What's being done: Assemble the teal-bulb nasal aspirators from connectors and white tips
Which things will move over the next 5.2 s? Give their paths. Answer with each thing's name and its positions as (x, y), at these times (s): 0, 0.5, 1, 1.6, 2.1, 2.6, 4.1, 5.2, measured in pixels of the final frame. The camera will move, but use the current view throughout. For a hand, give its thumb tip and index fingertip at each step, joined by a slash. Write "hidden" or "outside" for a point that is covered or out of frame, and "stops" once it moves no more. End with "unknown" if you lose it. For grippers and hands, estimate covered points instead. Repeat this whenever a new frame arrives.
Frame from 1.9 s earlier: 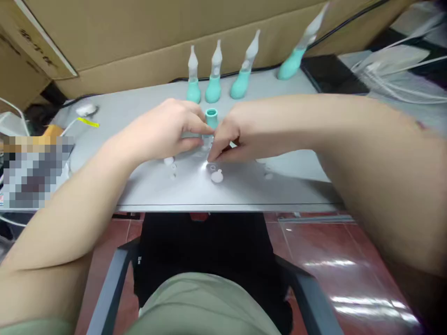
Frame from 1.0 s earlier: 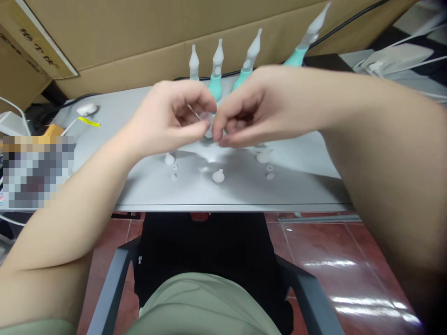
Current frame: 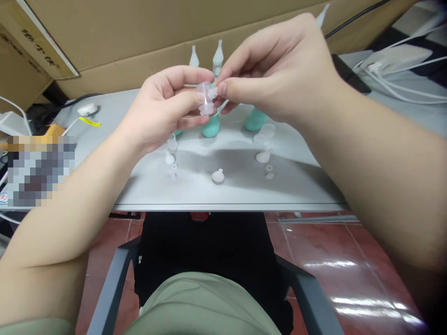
clear plastic connector: (205, 99) (205, 96) (205, 98) (206, 101) (206, 102) (204, 104) (198, 93) (197, 102)
small translucent ring plug: (213, 92) (212, 92) (212, 94) (213, 98) (212, 99) (210, 102) hidden hidden
left hand: (202, 98)/(210, 84) (208, 97)/(213, 83) (237, 122)/(234, 99) (218, 105)/(223, 89) (202, 109)/(214, 88) (198, 109)/(208, 95) (205, 108)/(204, 93) (197, 121)/(211, 100)
right hand: (213, 92)/(215, 92) (212, 91)/(216, 90) (206, 99)/(215, 92) (202, 109)/(220, 93) (197, 106)/(220, 94) (200, 109)/(216, 95) (201, 96)/(210, 81) (200, 106)/(217, 95)

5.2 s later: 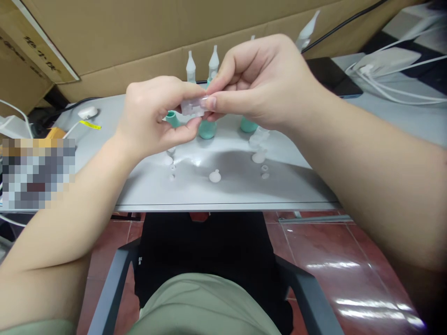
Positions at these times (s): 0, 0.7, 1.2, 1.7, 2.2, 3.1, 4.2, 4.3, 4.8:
clear plastic connector: (193, 106) (193, 103) (227, 83) (229, 87) (228, 81) (215, 90) (218, 95) (217, 95) (216, 87)
teal rubber bulb: (207, 128) (207, 128) (207, 128) (213, 128) (202, 117) (194, 117) (193, 115) (193, 115) (189, 108)
left hand: (194, 124)/(206, 105) (198, 116)/(205, 104) (201, 133)/(216, 115) (203, 132)/(210, 124) (213, 94)/(210, 92) (212, 103)/(207, 117) (211, 110)/(205, 121) (209, 115)/(204, 123) (211, 103)/(203, 117)
right hand: (197, 109)/(211, 100) (197, 107)/(220, 90) (230, 83)/(226, 71) (218, 89)/(223, 80) (225, 78)/(225, 69) (213, 82)/(217, 81) (217, 97)/(219, 88) (217, 97)/(217, 90) (215, 91)/(216, 83)

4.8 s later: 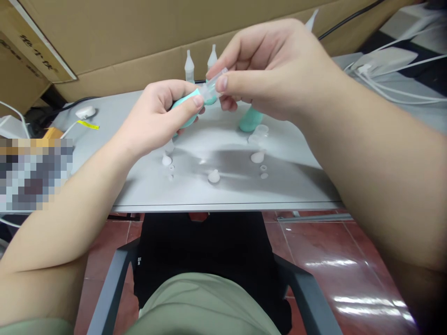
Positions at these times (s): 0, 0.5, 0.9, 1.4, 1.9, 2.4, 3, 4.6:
clear plastic connector: (213, 87) (208, 95) (206, 95) (205, 95) (205, 97) (199, 97) stops
small translucent ring plug: hidden hidden hidden hidden hidden (205, 100) (202, 99) (196, 98)
teal rubber bulb: (185, 108) (181, 109) (179, 107) (179, 107) (179, 108) (186, 127) (185, 125) (177, 114)
white tapered tip: (214, 176) (214, 176) (214, 176) (214, 176) (214, 176) (214, 176) (213, 175) (213, 78)
left hand: (208, 103)/(200, 117) (210, 107)/(199, 110) (215, 101)/(199, 107) (211, 104)/(199, 108) (210, 105)/(199, 106) (217, 118)/(197, 109) (192, 115)/(199, 113) (209, 111)/(185, 108)
right hand: (212, 90)/(213, 83) (209, 99)/(205, 98) (207, 98)/(206, 97) (206, 101)/(204, 99) (201, 109)/(203, 101) (205, 95)/(240, 96) (215, 169)/(215, 176) (197, 95)/(206, 72)

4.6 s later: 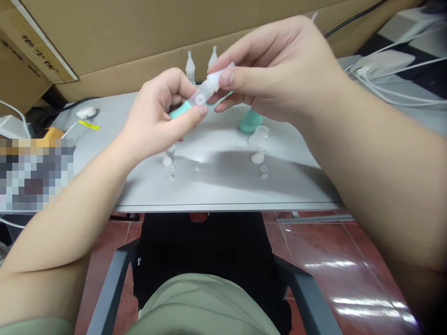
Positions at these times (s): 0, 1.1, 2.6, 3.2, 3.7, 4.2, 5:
clear plastic connector: (202, 94) (202, 104) (200, 93) (207, 98) (205, 108) (203, 99) (204, 88)
small translucent ring plug: (200, 98) (201, 108) (199, 99) (207, 102) (204, 112) (199, 99) (200, 87)
teal rubber bulb: (181, 114) (183, 117) (181, 107) (203, 118) (202, 125) (189, 131) (190, 120)
white tapered tip: (219, 78) (215, 94) (216, 76) (211, 78) (207, 91) (211, 84) (214, 74)
left hand: (213, 111)/(189, 108) (212, 116)/(191, 116) (224, 106)/(190, 103) (191, 83)/(180, 71) (198, 120)/(200, 103) (202, 109)/(196, 123) (212, 79)/(202, 117)
right hand: (202, 94)/(211, 72) (203, 103)/(211, 90) (203, 93)/(202, 83) (201, 95)/(208, 82) (209, 101)/(203, 102) (202, 71)/(217, 84) (201, 60)/(230, 74)

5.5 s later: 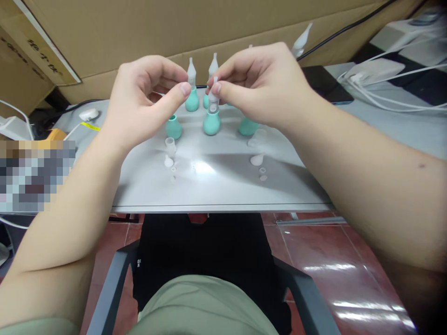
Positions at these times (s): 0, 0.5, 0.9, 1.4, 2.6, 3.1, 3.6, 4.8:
teal rubber bulb: (211, 123) (212, 122) (220, 112) stops
clear plastic connector: (170, 146) (170, 146) (170, 146) (170, 146) (170, 146) (170, 146) (178, 145) (188, 144)
left hand: (200, 89)/(187, 88) (203, 104)/(182, 101) (190, 107)/(177, 102) (169, 124)/(177, 105) (174, 127)/(178, 120) (173, 129)/(176, 121) (174, 127)/(178, 119) (178, 131)/(180, 122)
right hand: (208, 92)/(212, 90) (211, 95)/(213, 92) (214, 90)/(215, 73) (201, 119)/(190, 129) (196, 146)/(178, 145) (195, 147)/(178, 145) (194, 147)/(178, 149) (201, 135)/(196, 145)

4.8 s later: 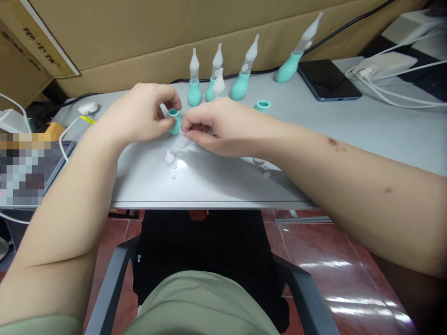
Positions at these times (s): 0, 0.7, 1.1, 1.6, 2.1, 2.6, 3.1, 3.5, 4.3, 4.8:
clear plastic connector: (182, 140) (187, 135) (187, 133) (181, 142) (179, 143) (176, 140) stops
white tapered tip: (170, 157) (170, 157) (170, 157) (170, 157) (170, 157) (171, 155) (170, 157) (179, 117) (194, 93) (194, 94)
left hand: (173, 127)/(176, 117) (172, 125)/(176, 116) (175, 127)/(179, 113) (175, 125)/(180, 113) (176, 119)/(165, 120) (162, 155)/(168, 160) (157, 155)/(165, 161) (185, 126)/(170, 121) (194, 104)/(198, 93) (206, 110)/(199, 91)
right hand: (196, 132)/(191, 142) (195, 126)/(192, 134) (192, 125)/(191, 130) (195, 132)/(188, 143) (189, 136)/(180, 144) (181, 165)/(185, 176) (190, 166)/(200, 178) (194, 101)/(200, 103) (202, 83)/(198, 88) (199, 92)/(199, 89)

